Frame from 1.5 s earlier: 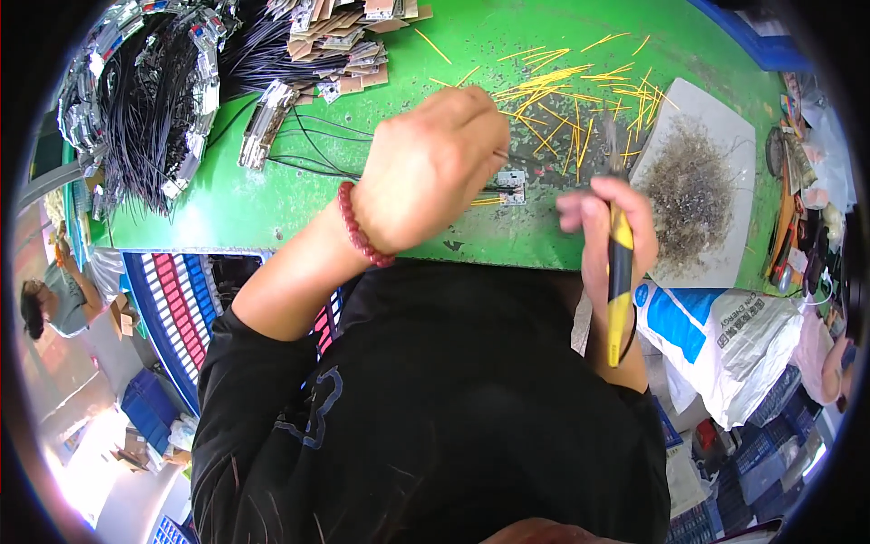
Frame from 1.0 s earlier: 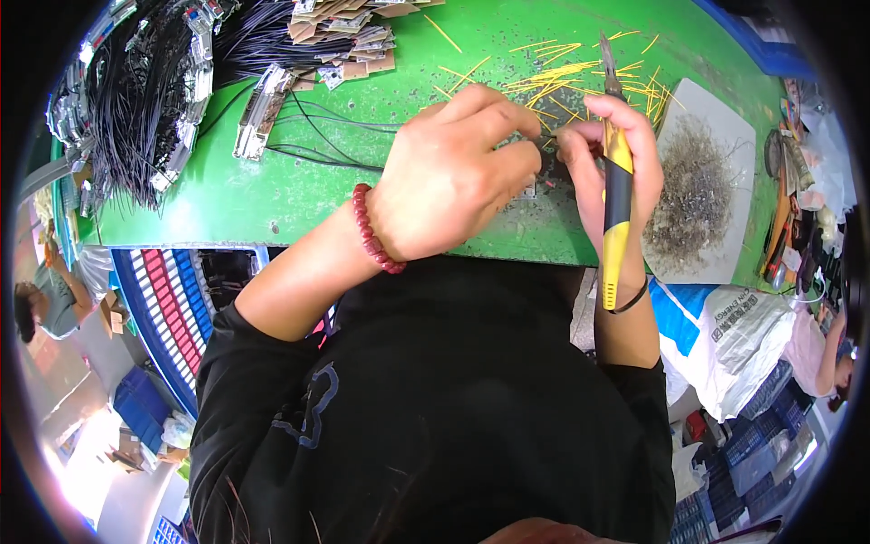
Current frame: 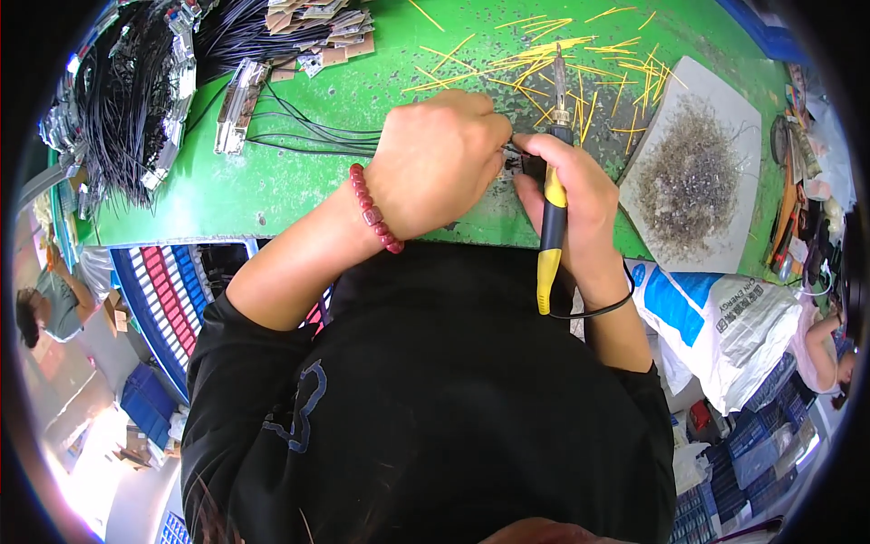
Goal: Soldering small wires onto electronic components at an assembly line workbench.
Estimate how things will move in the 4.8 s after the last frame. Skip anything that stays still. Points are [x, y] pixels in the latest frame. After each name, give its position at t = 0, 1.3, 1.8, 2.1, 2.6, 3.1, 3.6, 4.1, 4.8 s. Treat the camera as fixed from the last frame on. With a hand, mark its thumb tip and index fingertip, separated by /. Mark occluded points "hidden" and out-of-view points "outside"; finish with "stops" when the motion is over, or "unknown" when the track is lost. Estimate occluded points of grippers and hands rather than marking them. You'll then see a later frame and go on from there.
yellow and black soldering iron: [556, 184] [628, 220] [620, 236] [619, 234] [629, 234] [624, 213] [592, 165] [586, 174] [620, 197]
left hand: [493, 151]/[490, 141] [502, 147]/[494, 139] [504, 146]/[496, 139] [503, 147]/[495, 139] [501, 146]/[494, 139] [503, 147]/[495, 139] [502, 149]/[496, 139] [506, 150]/[501, 139] [505, 171]/[505, 167]
right hand: [523, 179]/[525, 143] [624, 232]/[614, 161] [598, 223]/[608, 201] [597, 220]/[607, 201] [612, 225]/[620, 206] [600, 209]/[619, 168] [538, 140]/[552, 100] [538, 153]/[556, 116] [553, 175]/[591, 140]

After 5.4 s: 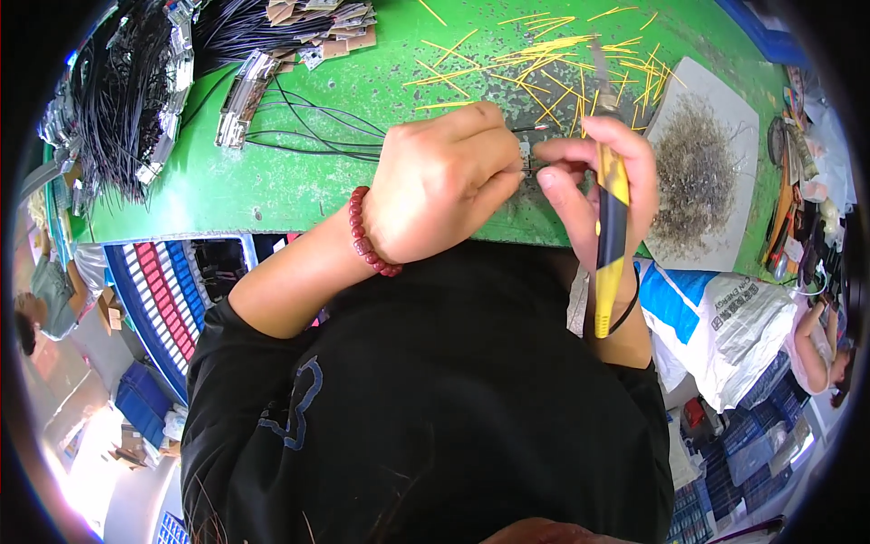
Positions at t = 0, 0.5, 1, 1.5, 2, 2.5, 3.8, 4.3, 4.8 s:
yellow and black soldering iron: [612, 184] [545, 173] [550, 172] [551, 164] [598, 201] [700, 273] [734, 289] stops
bunch of thin black wires: [345, 139] [340, 138] [348, 135] [346, 135] [354, 121] [359, 121] [384, 114] [385, 115] [370, 111]
small white circuit board: [525, 156] [516, 173] [513, 148] [506, 164] [521, 153] stops
left hand: [505, 167]/[502, 168] [495, 181]/[488, 178] [491, 172]/[491, 166] [491, 178]/[486, 172] [498, 167]/[501, 158] [497, 161]/[498, 158] [480, 160]/[482, 160] [485, 162]/[485, 161] [502, 159]/[502, 153]
right hand: [543, 169]/[571, 129] [536, 174]/[510, 149] [518, 168]/[522, 133] [532, 168]/[512, 135] [562, 178]/[568, 138] [711, 279]/[694, 227] [735, 263]/[737, 261] [739, 258]/[740, 256] [736, 270]/[736, 264]

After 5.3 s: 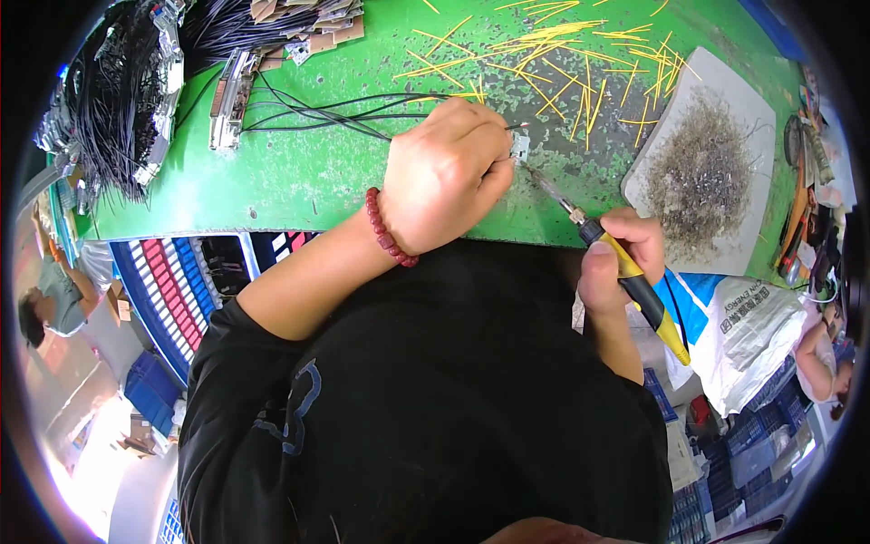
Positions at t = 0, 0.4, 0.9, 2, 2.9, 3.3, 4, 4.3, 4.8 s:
yellow and black soldering iron: [618, 258] [615, 253] [624, 255] [625, 247] [652, 222] [593, 145] [601, 191] [592, 179] [590, 176]
left hand: [500, 154]/[497, 155] [503, 154]/[505, 148] [500, 153]/[499, 151] [504, 151]/[497, 143] [504, 148]/[496, 143] [505, 151]/[496, 143] [515, 146]/[508, 134] [512, 150]/[505, 139] [507, 145]/[498, 141]
right hand: [594, 244]/[610, 224] [588, 243]/[608, 222] [603, 245]/[617, 228] [599, 230]/[613, 212] [631, 210]/[653, 172] [552, 126]/[555, 81] [553, 157]/[570, 126] [546, 149]/[558, 120] [550, 148]/[567, 112]

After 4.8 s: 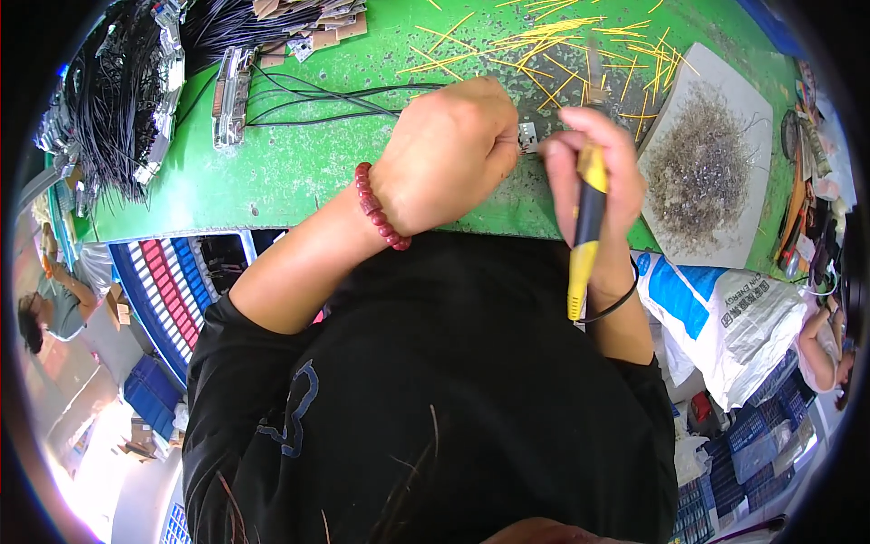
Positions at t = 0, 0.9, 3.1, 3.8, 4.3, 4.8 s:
yellow and black soldering iron: [593, 170] [737, 310] [636, 242] [636, 240] [633, 237] [629, 233]
right hand: [552, 143]/[569, 107] [734, 279]/[739, 272] [605, 221]/[617, 206] [616, 224]/[625, 207] [612, 221]/[622, 204] [604, 216]/[614, 199]

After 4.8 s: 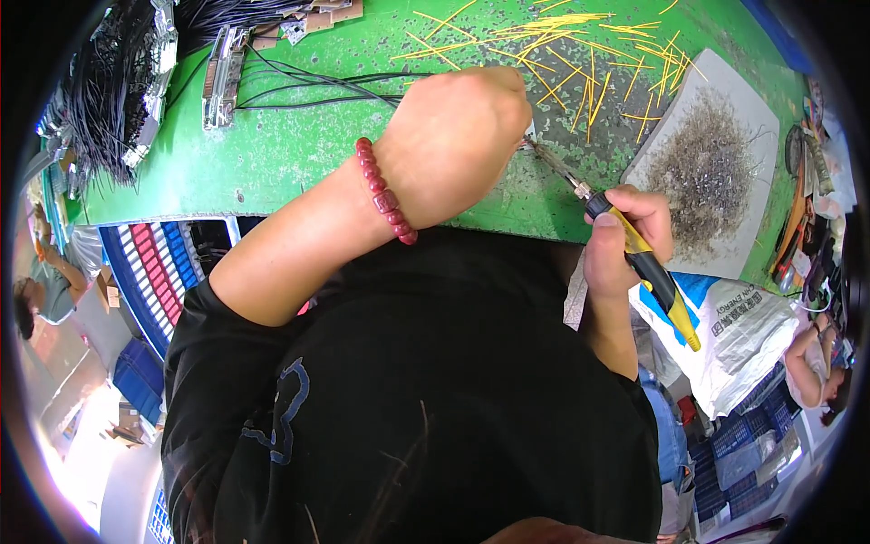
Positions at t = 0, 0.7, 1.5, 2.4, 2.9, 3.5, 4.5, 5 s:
yellow and black soldering iron: [625, 234] [635, 238] [630, 222] [810, 359] [778, 266] [796, 253] [626, 196] [635, 203]
black plastic toy car body: hidden hidden hidden [725, 30] [760, 81] [635, 14] [458, 10] [458, 10]
bunch of thin black wires: [340, 84] [342, 92] [308, 88] stops
left hand: [502, 127]/[497, 124] [494, 146]/[490, 139] unknown
right hand: [600, 215]/[612, 198] [612, 211]/[618, 178] [612, 186]/[620, 168] [837, 302]/[840, 327] [784, 191]/[822, 225] [759, 170]/[812, 198] [585, 169]/[600, 154] [564, 169]/[598, 148]

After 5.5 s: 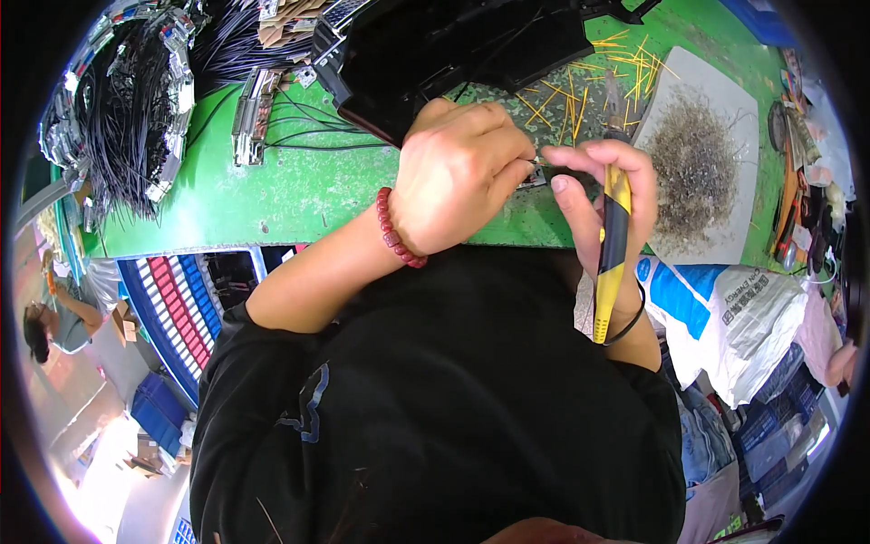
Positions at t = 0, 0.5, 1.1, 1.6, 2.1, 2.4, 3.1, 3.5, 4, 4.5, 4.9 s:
yellow and black soldering iron: [616, 193] [614, 204] [620, 183] [598, 174] [572, 189] [575, 188] [735, 299] [733, 285] [735, 275] [628, 248] [622, 245]
left hand: [523, 163]/[524, 154] [522, 154]/[521, 149] [521, 150]/[514, 147] [525, 162]/[520, 156] [511, 161]/[513, 156] [520, 159]/[515, 157] [506, 155]/[503, 156] [504, 153]/[504, 154] [505, 158]/[503, 158] [518, 157]/[511, 158] [519, 154]/[510, 161]
right hand: [552, 179]/[585, 150] [559, 185]/[587, 162] [560, 162]/[586, 138] [546, 155]/[566, 126] [541, 183]/[552, 153] [542, 182]/[553, 151] [737, 264]/[740, 257] [731, 255]/[735, 249] [731, 245]/[735, 238] [602, 231]/[612, 217] [596, 230]/[608, 215]

